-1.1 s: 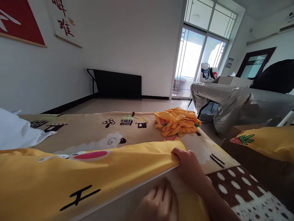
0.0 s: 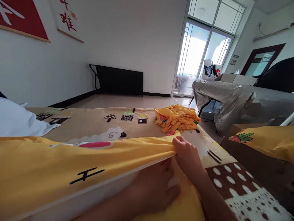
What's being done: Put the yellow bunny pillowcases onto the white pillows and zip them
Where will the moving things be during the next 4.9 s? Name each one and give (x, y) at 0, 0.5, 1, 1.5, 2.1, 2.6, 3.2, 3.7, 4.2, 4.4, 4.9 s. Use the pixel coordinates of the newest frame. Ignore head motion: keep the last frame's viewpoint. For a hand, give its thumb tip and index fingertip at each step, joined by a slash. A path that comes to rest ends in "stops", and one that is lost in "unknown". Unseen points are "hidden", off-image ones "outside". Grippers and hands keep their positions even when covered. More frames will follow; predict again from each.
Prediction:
pillow in yellow bunny pillowcase: (99, 172) (97, 170) (97, 173) (96, 171) (99, 170) (100, 173) (103, 171) (104, 170) (105, 165) (105, 164) (102, 164)
left hand: (182, 189)/(178, 168) (181, 181)/(180, 158) (181, 185)/(181, 156) (183, 187)/(184, 158) (182, 181)/(179, 154) (181, 174)/(179, 153) (173, 153)/(177, 144) (173, 146)/(179, 146) (169, 161)/(178, 156) (173, 168)/(179, 171) (171, 163)/(179, 152)
right hand: (180, 150)/(174, 148) (172, 149)/(167, 145) (178, 148)/(176, 150) (177, 149)/(171, 147) (175, 150)/(168, 146) (180, 149)/(173, 142) (180, 148)/(176, 143) (180, 147)/(174, 142) (180, 146)/(175, 143) (181, 146)/(174, 141) (178, 147)/(174, 145)

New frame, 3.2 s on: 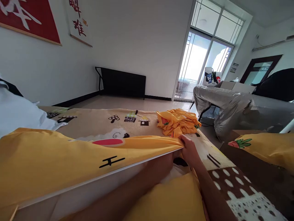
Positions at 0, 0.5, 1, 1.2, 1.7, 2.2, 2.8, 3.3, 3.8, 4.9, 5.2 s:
pillow in yellow bunny pillowcase: (108, 169) (107, 168) (108, 165) (109, 165) (106, 163) (107, 164) (108, 165) (105, 166) (106, 165) (112, 166) (112, 166)
left hand: (175, 153)/(179, 145) (175, 147)/(181, 147) (172, 161)/(180, 156) (176, 166)/(181, 169) (174, 162)/(181, 152) (174, 161)/(185, 158) (177, 160)/(186, 154) (176, 161)/(183, 151) (176, 162)/(182, 150) (175, 162)/(184, 153) (178, 160)/(185, 151)
right hand: (182, 149)/(178, 144) (182, 148)/(177, 143) (182, 147)/(177, 144) (182, 147)/(176, 143) (179, 148)/(176, 146) (182, 147)/(176, 144) (181, 148)/(176, 146) (180, 151)/(173, 147) (180, 150)/(171, 146) (182, 148)/(175, 143) (182, 148)/(175, 142)

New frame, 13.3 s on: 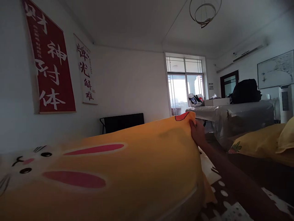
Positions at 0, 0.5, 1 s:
pillow in yellow bunny pillowcase: (115, 172) (115, 175) (140, 168)
right hand: (191, 121)/(191, 128) (185, 130)/(184, 136) (191, 149)/(185, 150)

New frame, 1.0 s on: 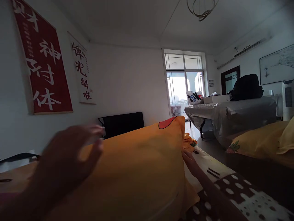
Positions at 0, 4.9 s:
pillow in yellow bunny pillowcase: (122, 175) (95, 206)
right hand: (182, 151)/(176, 152) (147, 203)/(147, 200)

